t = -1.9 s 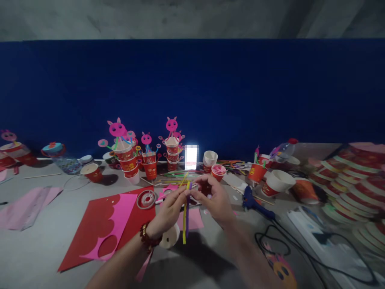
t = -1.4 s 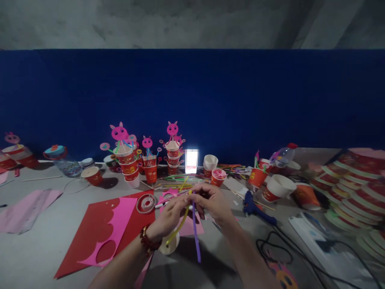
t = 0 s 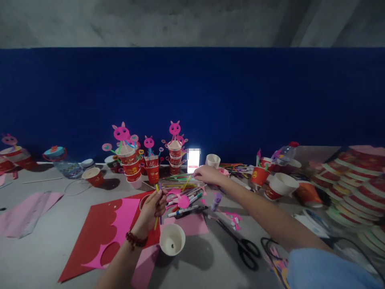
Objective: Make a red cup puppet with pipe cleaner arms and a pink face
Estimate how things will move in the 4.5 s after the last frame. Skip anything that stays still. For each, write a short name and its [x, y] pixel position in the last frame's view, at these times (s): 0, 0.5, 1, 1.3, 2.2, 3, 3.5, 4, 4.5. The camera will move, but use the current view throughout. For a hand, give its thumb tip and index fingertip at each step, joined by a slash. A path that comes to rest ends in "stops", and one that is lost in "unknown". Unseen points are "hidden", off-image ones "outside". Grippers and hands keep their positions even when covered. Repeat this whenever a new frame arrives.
yellow pipe cleaner: [157, 205] [153, 205] [153, 205] [153, 205] [177, 188] [188, 204] [184, 200] [189, 201] [187, 202]
purple pipe cleaner: [161, 204] [156, 201] [157, 202] [156, 202] [182, 185] [194, 203] [191, 201] [195, 206] [193, 203]
left hand: [164, 190]/[166, 194] [157, 188]/[160, 193] [158, 188]/[161, 193] [158, 189]/[161, 194] [181, 188]/[184, 191] [201, 188]/[204, 193] [199, 185]/[202, 188] [199, 185]/[202, 194] [198, 184]/[202, 194]
right hand: [194, 178]/[194, 176] [189, 179]/[189, 174] [196, 184]/[195, 180] [196, 180]/[195, 176] [208, 192]/[206, 191] [203, 178]/[199, 177] [200, 180]/[198, 177] stops

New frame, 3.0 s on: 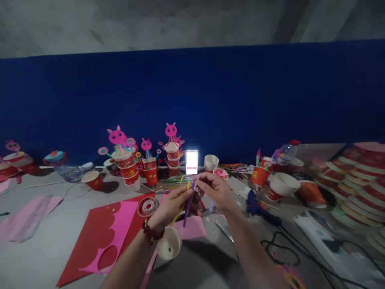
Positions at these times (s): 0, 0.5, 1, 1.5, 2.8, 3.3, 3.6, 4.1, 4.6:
yellow pipe cleaner: [182, 207] [179, 203] [183, 204] [182, 205] [148, 170] [147, 171] [146, 170] [149, 170] [149, 172]
purple pipe cleaner: [188, 206] [186, 203] [189, 209] [187, 206] [153, 167] [153, 166] [152, 166] [155, 167] [155, 167]
left hand: [195, 190]/[199, 196] [193, 188]/[197, 190] [193, 188]/[197, 197] [192, 187]/[197, 196] [155, 172]/[161, 174] stops
right hand: [197, 181]/[194, 179] [194, 182]/[193, 179] [193, 185]/[191, 179] [194, 184]/[192, 179] [182, 190]/[183, 186] [184, 187]/[185, 182] [185, 187]/[186, 182] stops

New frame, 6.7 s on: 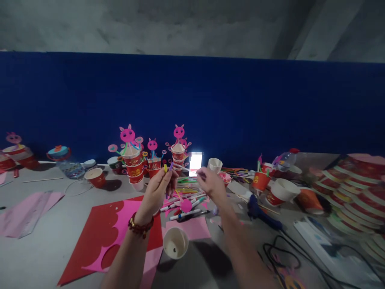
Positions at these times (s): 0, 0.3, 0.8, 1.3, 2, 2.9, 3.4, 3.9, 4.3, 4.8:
yellow pipe cleaner: [165, 169] [176, 177] [185, 198] [186, 194] [192, 198] [187, 181] [201, 206] [202, 247] [203, 247] [206, 253]
purple pipe cleaner: [170, 170] [178, 192] [191, 194] [190, 192] [194, 196] [197, 190] [229, 223] [219, 232] [217, 233] [219, 240]
long white straw: [185, 169] [194, 189] [199, 218] [194, 223] [200, 220] [197, 209] [215, 247] [221, 269] [230, 281] [234, 281]
left hand: [173, 171]/[177, 176] [183, 176]/[187, 183] [192, 179]/[195, 181] [191, 178]/[193, 181] [196, 180]/[197, 183] [196, 182]/[199, 184] [211, 210]/[218, 220] [201, 222]/[205, 226] [202, 221]/[204, 224] [200, 224]/[204, 228]
right hand: [199, 175]/[196, 175] [212, 181]/[209, 181] [198, 205]/[192, 208] [194, 211]/[191, 216] [206, 206]/[199, 208] [202, 202]/[200, 200] [225, 226]/[221, 235] [214, 231]/[217, 247] [216, 230]/[215, 244] [216, 241]/[217, 249]

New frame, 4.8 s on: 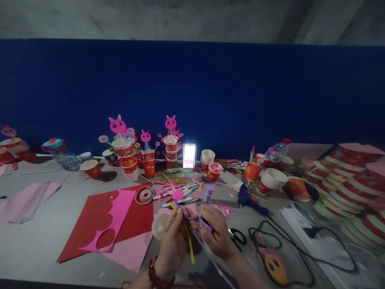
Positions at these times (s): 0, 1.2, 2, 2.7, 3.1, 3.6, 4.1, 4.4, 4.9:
yellow pipe cleaner: [188, 233] [183, 227] [182, 222] [186, 227] [187, 229] [195, 237] [187, 230] [188, 232] [192, 234]
purple pipe cleaner: [201, 222] [192, 215] [190, 214] [199, 211] [202, 213] [198, 217] [199, 215] [200, 216] [195, 218]
long white straw: [210, 255] [190, 244] [182, 257] [189, 225] [192, 226] [191, 226] [190, 226] [192, 228] hidden
left hand: [184, 208]/[188, 212] [192, 214]/[192, 213] [195, 223]/[190, 231] [199, 231]/[198, 234] [196, 231]/[198, 237] [197, 235]/[202, 239] [203, 229]/[197, 231] [203, 234]/[200, 236] [200, 236]/[200, 243]
right hand: [199, 223]/[199, 230] [200, 219]/[199, 229] [198, 229]/[202, 242] [201, 230]/[205, 240] [205, 233]/[204, 238] [203, 236]/[204, 237] [206, 229]/[205, 236] [205, 233]/[206, 239] [207, 237]/[207, 241]

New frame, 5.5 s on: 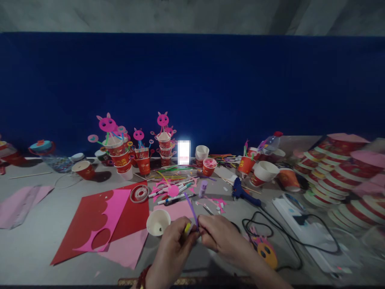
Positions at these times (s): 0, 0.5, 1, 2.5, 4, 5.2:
yellow pipe cleaner: [187, 229] [183, 224] [184, 224] [177, 227] [168, 219] [182, 221]
purple pipe cleaner: [193, 213] [197, 211] [188, 212] [189, 222] [188, 210] [202, 213]
left hand: [194, 230]/[193, 237] [197, 228]/[195, 234] [192, 228]/[195, 232] [192, 232]/[188, 238] [180, 221]/[179, 222] [196, 224]/[194, 229]
right hand: [203, 233]/[202, 237] [202, 229]/[204, 238] [202, 230]/[197, 230] [197, 233]/[201, 244] [225, 218]/[225, 224] [201, 209]/[200, 214]

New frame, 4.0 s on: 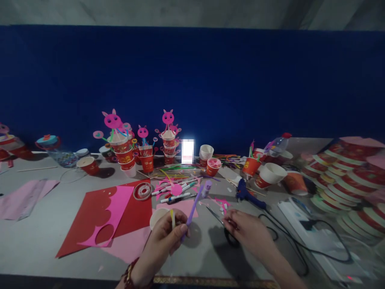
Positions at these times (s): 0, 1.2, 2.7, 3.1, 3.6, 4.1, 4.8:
yellow pipe cleaner: [173, 219] [186, 222] [189, 231] stops
purple pipe cleaner: [192, 211] [207, 215] [196, 228] [202, 229] [201, 230] [200, 231] [196, 233]
long white straw: hidden hidden [194, 264] [197, 267] [195, 267] [193, 272] [188, 271]
left hand: [185, 222]/[183, 222] [201, 225]/[199, 230] [197, 214]/[196, 215] [199, 213]/[198, 211] [197, 212]/[197, 208] [197, 213]/[198, 214] [199, 215]/[197, 218]
right hand: [229, 220]/[229, 226] [207, 211]/[205, 216] [197, 209]/[201, 215] [197, 212]/[194, 215] [195, 213]/[191, 210] [196, 211]/[199, 213] [195, 212]/[197, 214]

